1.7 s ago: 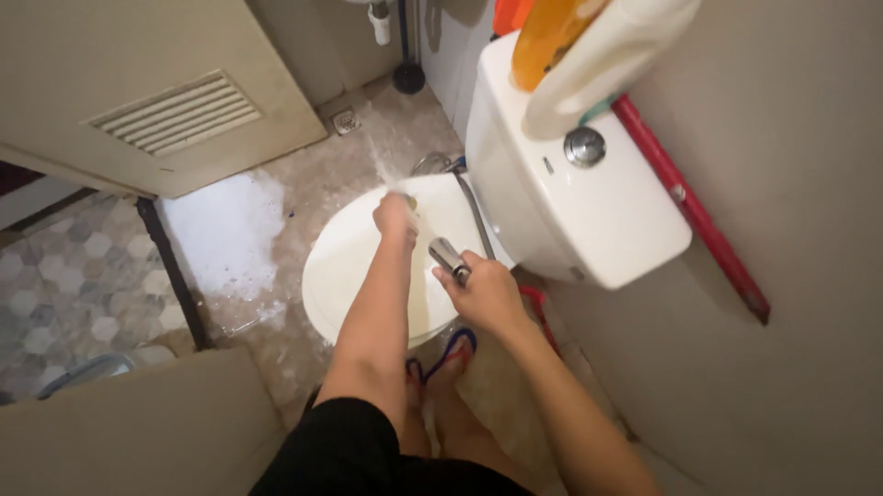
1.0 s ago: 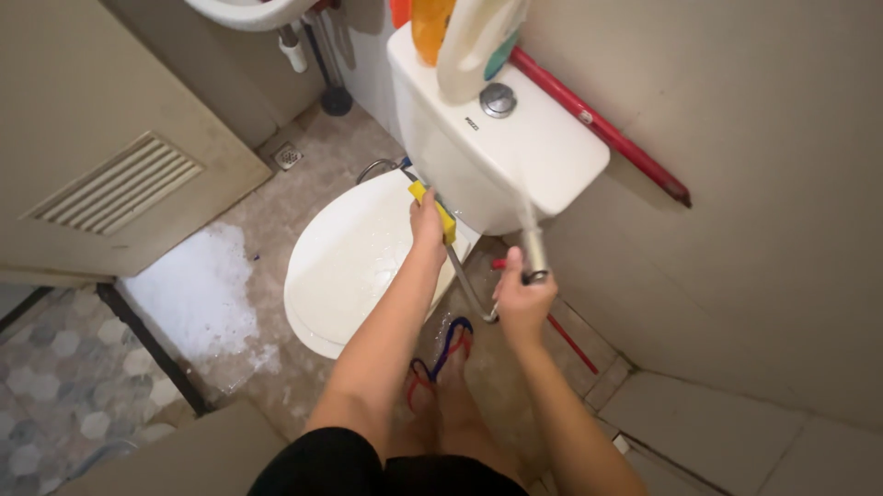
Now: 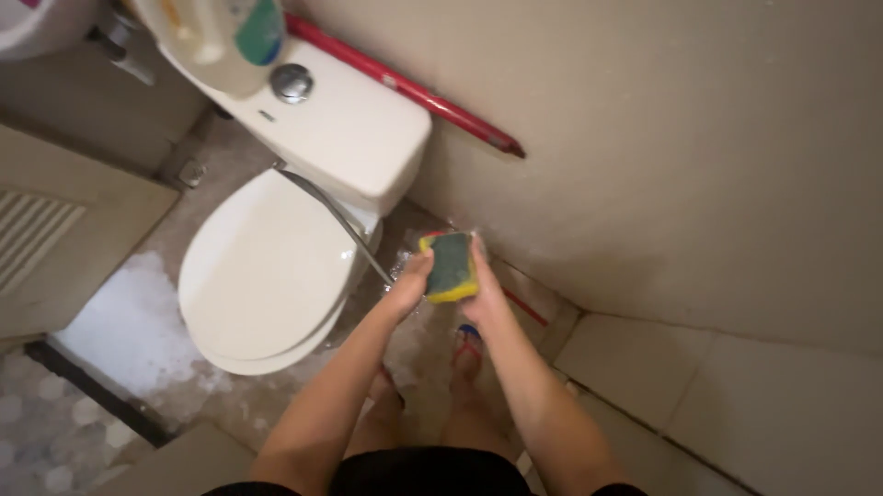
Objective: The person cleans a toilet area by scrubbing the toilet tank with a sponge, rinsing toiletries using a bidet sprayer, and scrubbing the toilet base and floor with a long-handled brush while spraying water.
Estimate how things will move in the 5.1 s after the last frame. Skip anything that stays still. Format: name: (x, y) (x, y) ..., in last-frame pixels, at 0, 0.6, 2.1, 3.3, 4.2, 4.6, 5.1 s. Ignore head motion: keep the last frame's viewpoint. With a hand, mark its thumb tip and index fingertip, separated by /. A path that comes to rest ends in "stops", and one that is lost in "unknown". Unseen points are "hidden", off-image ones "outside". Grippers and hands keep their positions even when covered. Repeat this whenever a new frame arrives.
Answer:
yellow and green sponge: (450, 266) (463, 262) (320, 241) (350, 275) (350, 252) stops
chrome bidet sprayer with hose: (437, 282) (431, 275) (413, 294) (436, 283) (510, 224) (497, 224) (495, 224)
red long-handled scrub brush: (513, 299) hidden hidden hidden (530, 250) (513, 240) (518, 241)
left hand: (428, 252)/(439, 252) (420, 258)/(422, 277) (421, 303)/(404, 289) (448, 297)/(445, 292) (517, 236)/(491, 236) (507, 233)/(481, 234) (505, 231)/(481, 235)
right hand: (477, 242)/(450, 244) (462, 258)/(465, 255) (424, 246)/(421, 248) (370, 274)/(361, 255) (531, 253)/(532, 248) (509, 247)/(505, 231) (511, 243)/(508, 224)

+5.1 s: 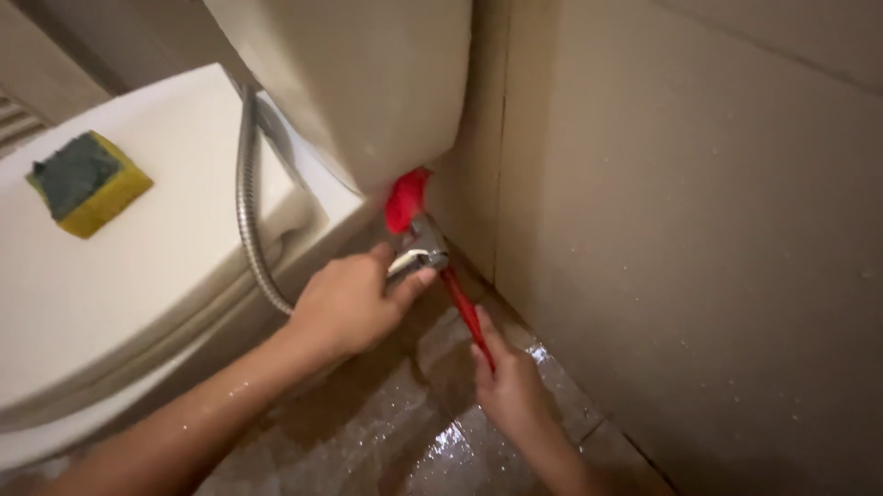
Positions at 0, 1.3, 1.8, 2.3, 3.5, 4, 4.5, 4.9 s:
chrome bidet sprayer with hose: (418, 256) (418, 278) (419, 286) (420, 284) (422, 271) (425, 275) (424, 279) (423, 288)
red long-handled scrub brush: (477, 335) (469, 353) (455, 371) (474, 319) (479, 341) (488, 318) (504, 324) (491, 316)
left hand: (429, 275)/(387, 275) (428, 296)/(388, 288) (428, 306)/(384, 299) (426, 307)/(387, 299) (428, 288)/(391, 293) (430, 293)/(392, 299) (434, 292)/(394, 299) (429, 305)/(391, 309)
right hand: (475, 343)/(479, 303) (473, 371)/(475, 338) (436, 330)/(430, 309) (470, 320)/(466, 310) (467, 311)/(462, 291) (483, 322)/(483, 302) (492, 307)/(492, 279) (480, 320)/(479, 290)

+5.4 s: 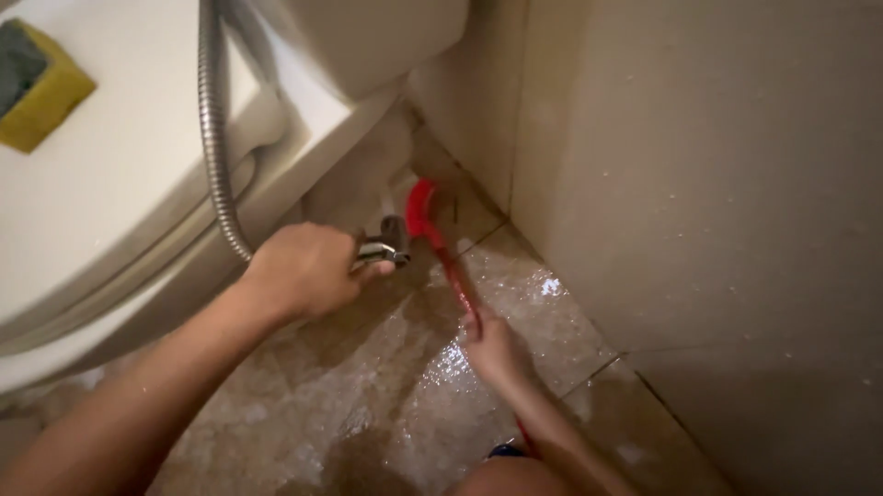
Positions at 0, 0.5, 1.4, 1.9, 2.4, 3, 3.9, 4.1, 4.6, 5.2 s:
chrome bidet sprayer with hose: (382, 249) (378, 259) (387, 263) (389, 268) (394, 273) (388, 286) (372, 293) (367, 299) (363, 285) (344, 317)
red long-handled scrub brush: (475, 325) (430, 295) (442, 232) (450, 283) (456, 305) (480, 286) (509, 268) (502, 269) (529, 257) (497, 259)
left hand: (388, 271)/(346, 268) (383, 279)/(347, 273) (393, 279)/(382, 271) (395, 284)/(371, 275) (393, 291)/(368, 285) (388, 303)/(363, 290) (373, 311)/(351, 301) (366, 318)/(340, 305) (364, 308)/(344, 298) (347, 334)/(327, 327)
right hand: (466, 318)/(471, 313) (425, 309)/(424, 285) (442, 239)/(439, 233) (435, 240)/(436, 234) (441, 307)/(438, 279) (477, 286)/(473, 273) (480, 253)/(488, 249) (444, 254)/(455, 245) (468, 226)/(487, 225) (420, 254)/(436, 253)

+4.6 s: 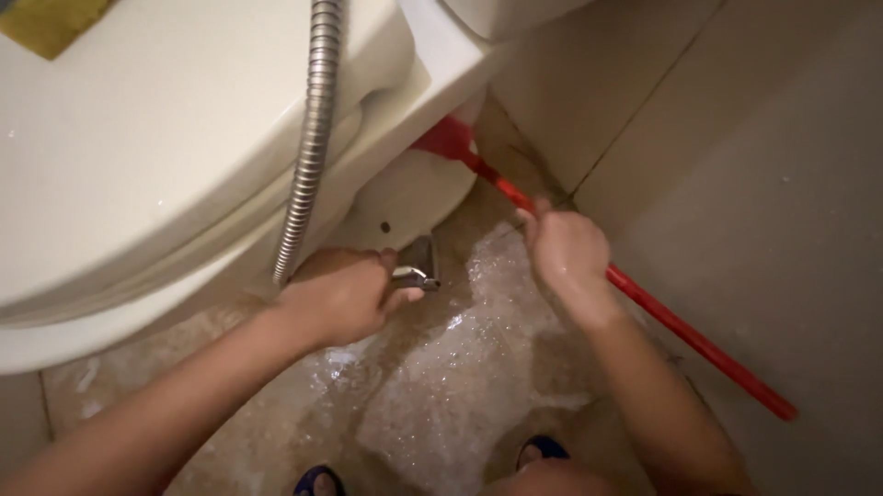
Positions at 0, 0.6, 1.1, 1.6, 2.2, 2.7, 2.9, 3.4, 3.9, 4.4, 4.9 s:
chrome bidet sprayer with hose: (413, 273) (386, 306) (357, 305) (366, 301) (369, 298) (375, 290) (374, 295) (365, 314) (363, 305) (370, 308) (367, 312)
red long-handled scrub brush: (586, 258) (537, 252) (541, 290) (509, 276) (517, 268) (531, 243) (514, 270) (540, 300) (521, 300) (505, 295) (509, 291)
left hand: (415, 300)/(386, 284) (391, 326)/(364, 314) (357, 329)/(342, 316) (366, 327)/(343, 312) (370, 319)/(344, 304) (374, 321)/(348, 303) (377, 323)/(351, 307) (364, 336)/(334, 329) (363, 328)/(337, 322) (369, 332)/(330, 329) (367, 330)/(341, 321)
right hand: (522, 216)/(540, 217) (454, 237)/(470, 239) (525, 288)/(528, 278) (462, 265)/(451, 239) (460, 258)/(448, 235) (467, 245)/(445, 215) (460, 262)/(455, 245) (454, 290)/(474, 296) (488, 296)/(470, 265) (441, 273)/(448, 279) (452, 273)/(454, 266)

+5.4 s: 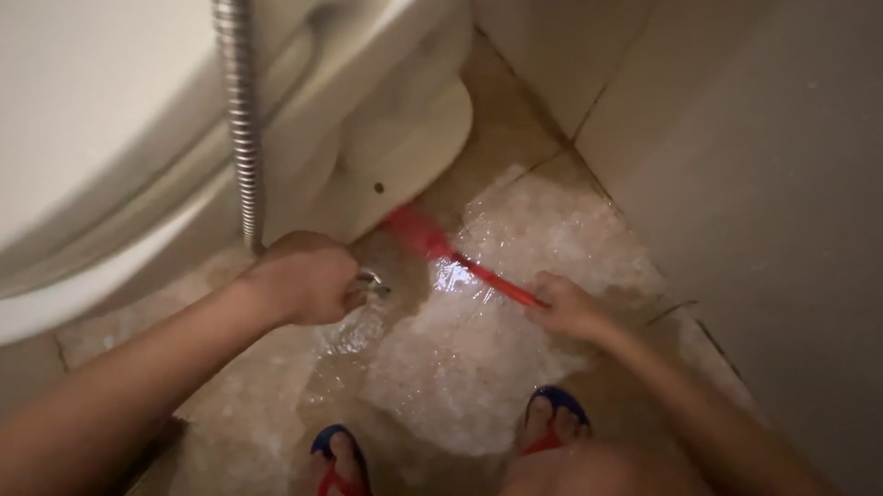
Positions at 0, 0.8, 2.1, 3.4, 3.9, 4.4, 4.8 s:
chrome bidet sprayer with hose: (371, 282) (350, 285) (351, 282) (355, 275) (357, 278) (363, 299) (373, 300)
red long-handled scrub brush: (545, 306) (490, 283) (501, 324) (508, 334) (492, 323) (556, 336) (502, 329)
left hand: (362, 301)/(335, 293) (347, 313)/(330, 297) (350, 308)/(333, 299) (351, 298)/(324, 290) (361, 304)/(333, 295) (368, 322)/(321, 318) (378, 319)/(324, 321)
right hand: (525, 306)/(527, 292) (460, 272)/(447, 245) (438, 270)/(416, 248) (440, 279)/(420, 258) (436, 274)/(419, 264) (524, 322)/(510, 298) (458, 295)/(433, 265)

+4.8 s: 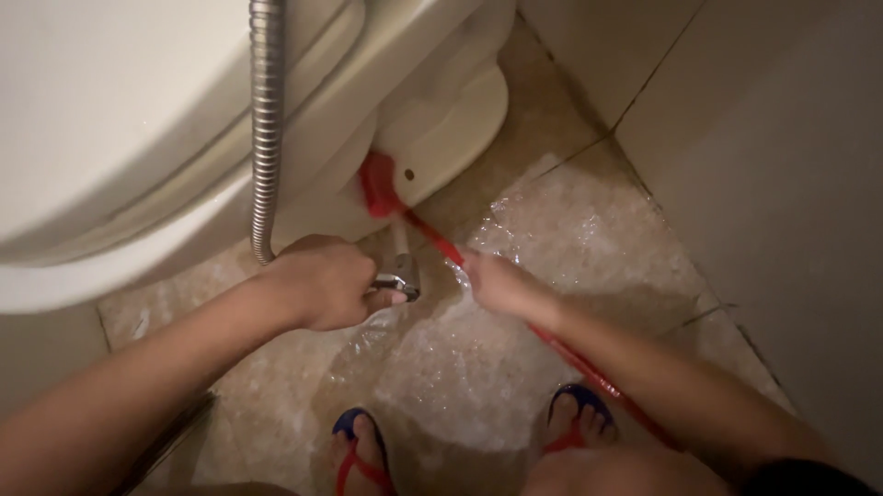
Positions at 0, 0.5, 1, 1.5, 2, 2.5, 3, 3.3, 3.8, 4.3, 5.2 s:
chrome bidet sprayer with hose: (395, 282) (390, 272) (402, 264) (407, 251) (401, 238) (402, 231) (457, 231) (464, 224) (475, 208) (473, 202) (455, 214)
red long-handled scrub brush: (524, 317) (598, 272) (542, 308) (499, 291) (504, 270) (501, 263) (597, 281) (560, 259) (528, 285) (540, 275) (528, 303)
left hand: (398, 302)/(346, 301) (392, 295)/(367, 282) (405, 285)/(370, 278) (411, 271)/(377, 263) (407, 261)/(377, 249) (412, 252)/(379, 245) (466, 251)/(439, 240) (476, 242)/(440, 236) (491, 222)/(450, 226) (483, 212)/(451, 213) (466, 230)/(439, 226)
right hand: (480, 281)/(456, 250) (582, 269)/(592, 260) (512, 289)/(499, 265) (475, 265)/(469, 235) (479, 251)/(472, 233) (484, 249)/(480, 229) (584, 250)/(580, 259) (545, 236)/(544, 215) (513, 243)/(499, 238) (515, 243)/(500, 225) (507, 288)/(494, 285)

